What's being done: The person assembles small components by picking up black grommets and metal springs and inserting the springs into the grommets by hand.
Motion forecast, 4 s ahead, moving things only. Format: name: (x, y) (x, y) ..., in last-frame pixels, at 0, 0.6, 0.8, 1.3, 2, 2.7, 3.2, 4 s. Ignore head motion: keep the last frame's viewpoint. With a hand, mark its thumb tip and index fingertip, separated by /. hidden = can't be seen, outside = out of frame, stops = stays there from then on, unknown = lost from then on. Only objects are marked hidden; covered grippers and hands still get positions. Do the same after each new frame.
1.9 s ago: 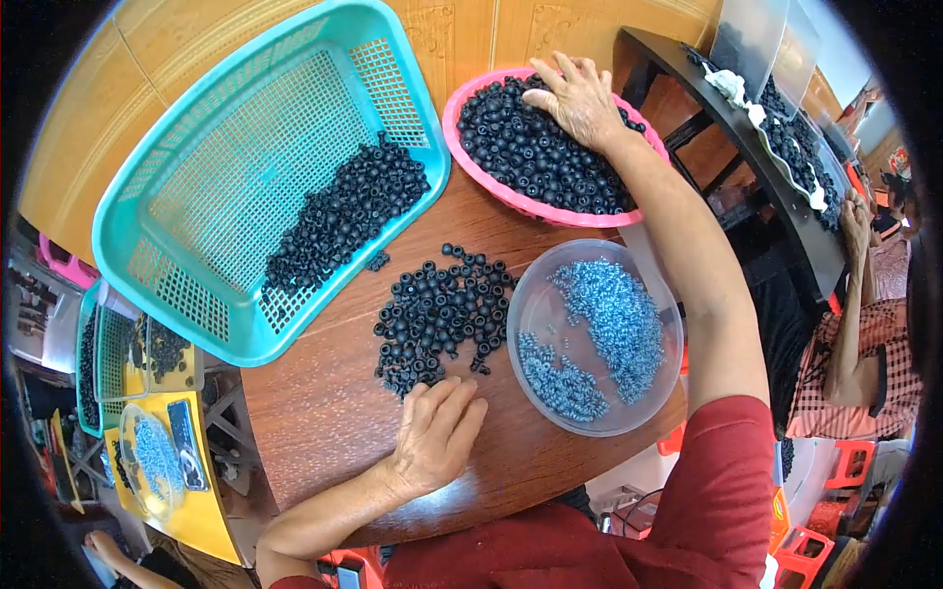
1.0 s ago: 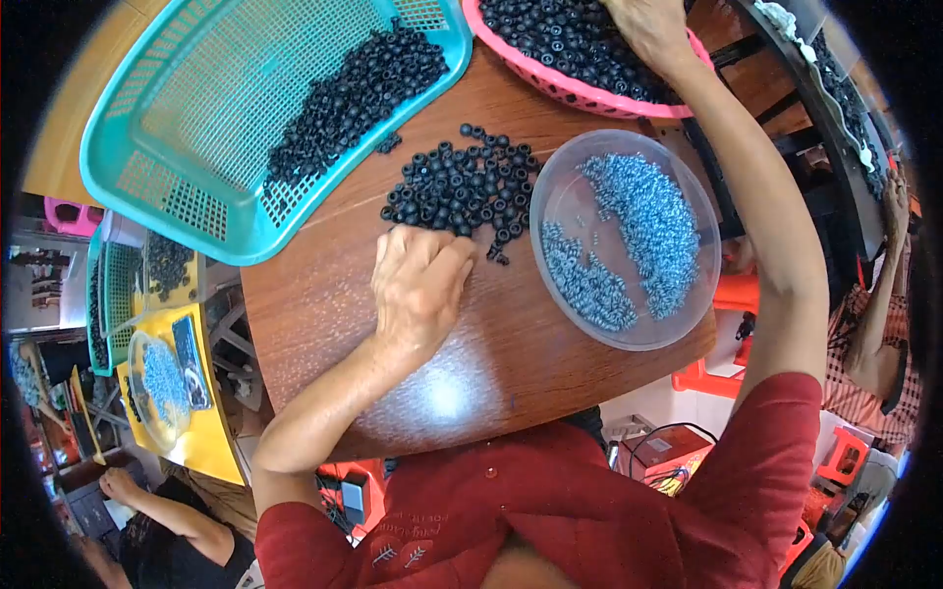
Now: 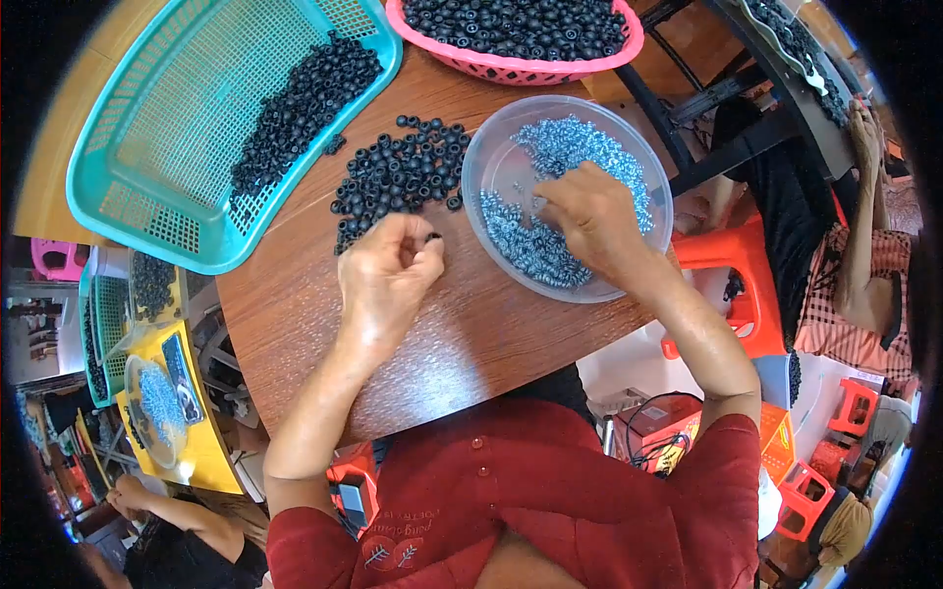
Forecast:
round black grommet: (432, 239) (414, 296) (419, 302) (427, 305) (419, 304) (410, 313) (393, 322) (373, 324)
small metal spring: hidden hidden (503, 207) (431, 301) (424, 301) hidden hidden hidden
left hand: (432, 248)/(422, 234) (402, 302)/(416, 280) (405, 307)/(422, 285) (410, 309)/(419, 291) (404, 297)/(409, 289) (401, 322)/(403, 308) (385, 328)/(390, 309) (362, 329)/(371, 313)
right hand: (548, 210)/(542, 200) (544, 203)/(531, 195) (522, 223)/(516, 213) (443, 308)/(433, 291) (434, 310)/(432, 297) (431, 333)/(411, 311) (415, 271)/(405, 254) (416, 269)/(413, 254)

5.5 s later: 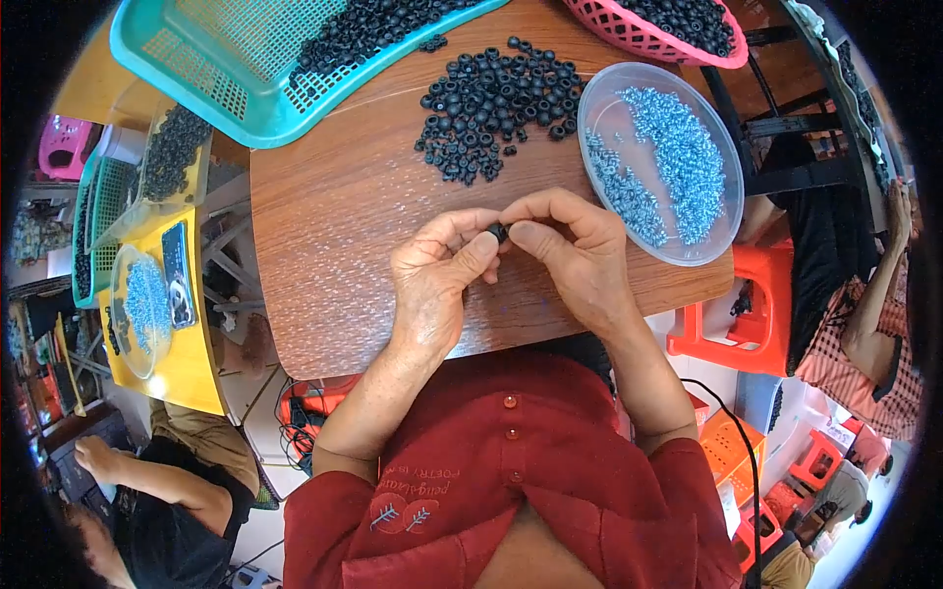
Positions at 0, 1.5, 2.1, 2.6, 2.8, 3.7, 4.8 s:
round black grommet: (497, 233) (522, 238) (517, 233) (507, 238) (508, 235) hidden hidden
small black plug: (505, 230) (528, 231) (521, 232) hidden hidden hidden hidden
left hand: (492, 240)/(494, 216) (513, 236)/(514, 227) (502, 238)/(518, 246) (499, 237)/(509, 245) (498, 235)/(509, 244) (520, 136)/(511, 115) (518, 191)/(516, 165)
right hand: (517, 234)/(510, 223) (541, 249)/(537, 227) (514, 258)/(528, 222) (507, 259)/(513, 230) (510, 252)/(510, 222) outside (628, 145)/(628, 137)

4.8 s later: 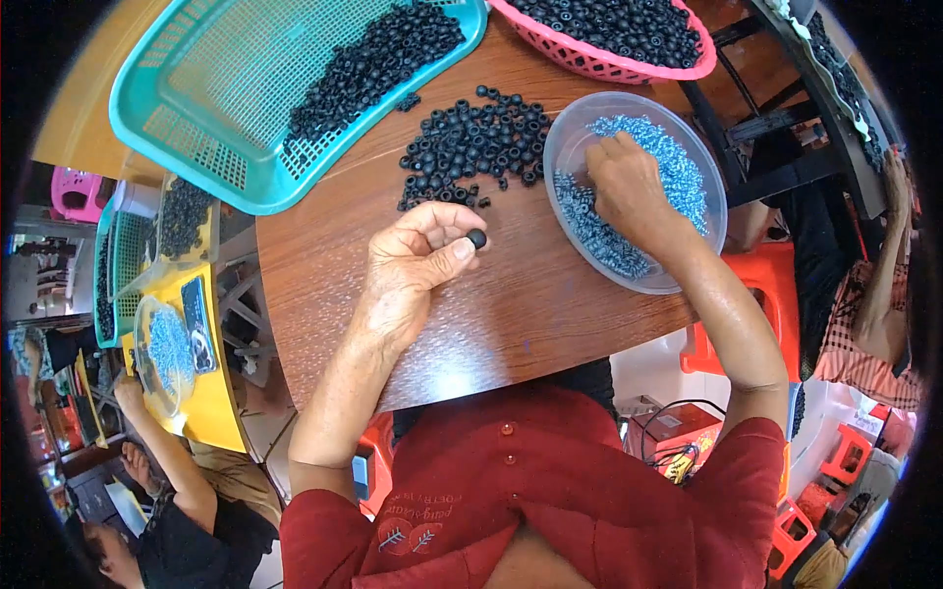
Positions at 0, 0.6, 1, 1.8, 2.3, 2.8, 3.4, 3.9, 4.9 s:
round black grommet: (476, 239) (479, 276) (480, 281) (458, 282) (446, 282) (448, 281) (464, 295) (472, 298) hidden
small metal spring: hidden hidden (493, 280) (462, 279) (447, 279) (450, 278) hidden hidden hidden
small black plug: hidden hidden hidden hidden hidden (464, 261) (471, 290) (476, 295) hidden
left hand: (476, 250)/(474, 225) (467, 277)/(481, 259) (471, 286)/(481, 268) (456, 287)/(462, 273) (439, 288)/(446, 275) (440, 286)/(448, 274) (458, 301)/(464, 286) (464, 303)/(470, 288) (480, 294)/(484, 286)
right hand: (598, 179)/(596, 171) (599, 181)/(590, 167) (501, 290)/(499, 271) (483, 309)/(463, 286) (490, 222)/(483, 210) (476, 266)/(475, 256) (481, 296)/(473, 280) (490, 302)/(477, 283) (484, 313)/(484, 277)

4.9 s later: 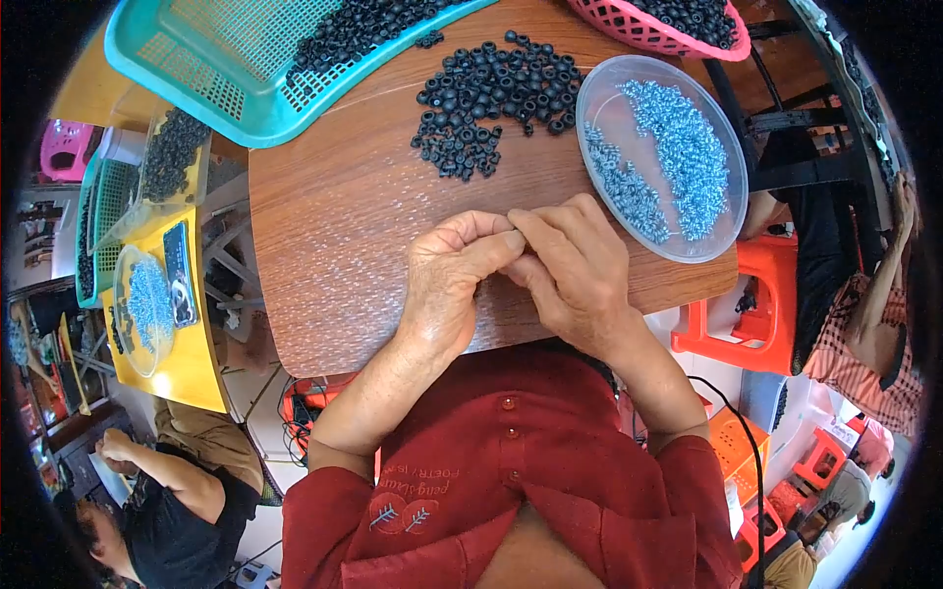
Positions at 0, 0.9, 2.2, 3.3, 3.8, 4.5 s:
pile of black grommets: (491, 97) (491, 97) (491, 97) (473, 93) (470, 100) (481, 106)
left hand: (509, 237)/(512, 229) (501, 228)/(523, 256) (535, 178)/(534, 155) (588, 127)/(603, 70) (538, 131)/(552, 98) (517, 96)/(525, 78)
right hand: (512, 259)/(519, 216) (522, 267)/(527, 246) (708, 2)/outside (640, 233)/(651, 212) (638, 227)/(645, 217) (630, 228)/(641, 214)

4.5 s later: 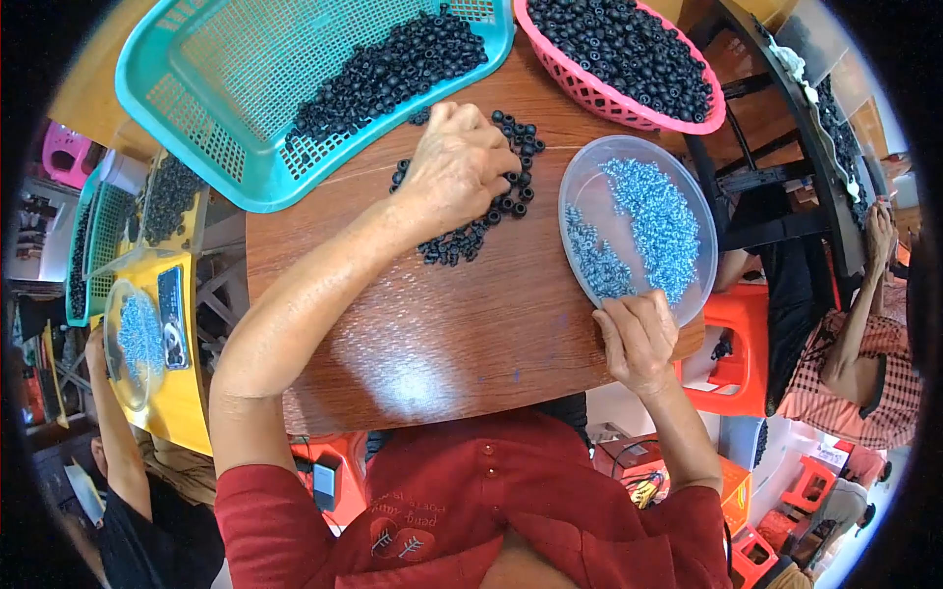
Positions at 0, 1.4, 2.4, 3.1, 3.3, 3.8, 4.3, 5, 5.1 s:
round black grommet: hidden (491, 286) (503, 308) (486, 312) (485, 314) (474, 310) (420, 314) (403, 316) (403, 316)
small metal spring: hidden hidden (562, 274) (495, 316) (488, 313) (475, 309) (422, 312) (404, 314) (404, 314)
left hand: (503, 189)/(511, 172) (486, 294)/(490, 268) (494, 313)/(505, 289) (481, 317)/(488, 295) (479, 316)/(485, 295) (463, 315)/(476, 298) (405, 318)/(422, 304) (388, 320)/(405, 306) (388, 318)/(406, 306)
right hand: (601, 314)/(610, 303) (620, 226)/(621, 220) (573, 289)/(572, 272) (505, 326)/(506, 313) (505, 335)/(498, 317) outside/(482, 553) (487, 583)/(473, 558) (469, 304)/(455, 295) (483, 299)/(473, 286)

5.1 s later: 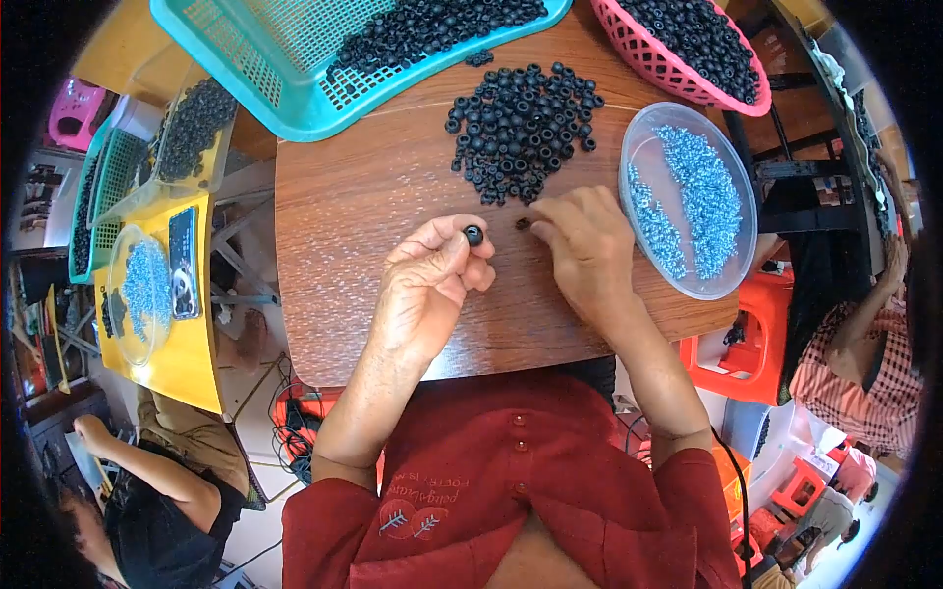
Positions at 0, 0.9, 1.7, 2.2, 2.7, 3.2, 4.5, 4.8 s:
round black grommet: (471, 236) (516, 249) (554, 262) (567, 277) (579, 279) (582, 270) (576, 266) (731, 101)
small metal spring: (473, 234) (518, 249) hidden hidden hidden hidden hidden hidden
small black plug: (523, 224) (537, 248) (572, 262) (579, 272) (589, 274) hidden hidden hidden
left hand: (456, 236)/(474, 227) (510, 256)/(513, 237) (550, 267)/(549, 246) (555, 273)/(561, 260) (570, 273)/(573, 265) (570, 269)/(570, 262) (568, 259)/(575, 280) (598, 164)/(605, 147)
right hand: (547, 230)/(541, 215) (540, 261)/(548, 250) (575, 271)/(579, 256) (584, 279)/(585, 263) (589, 278)/(594, 266) (582, 297)/(597, 256) (575, 288)/(591, 252) (723, 111)/(735, 88)

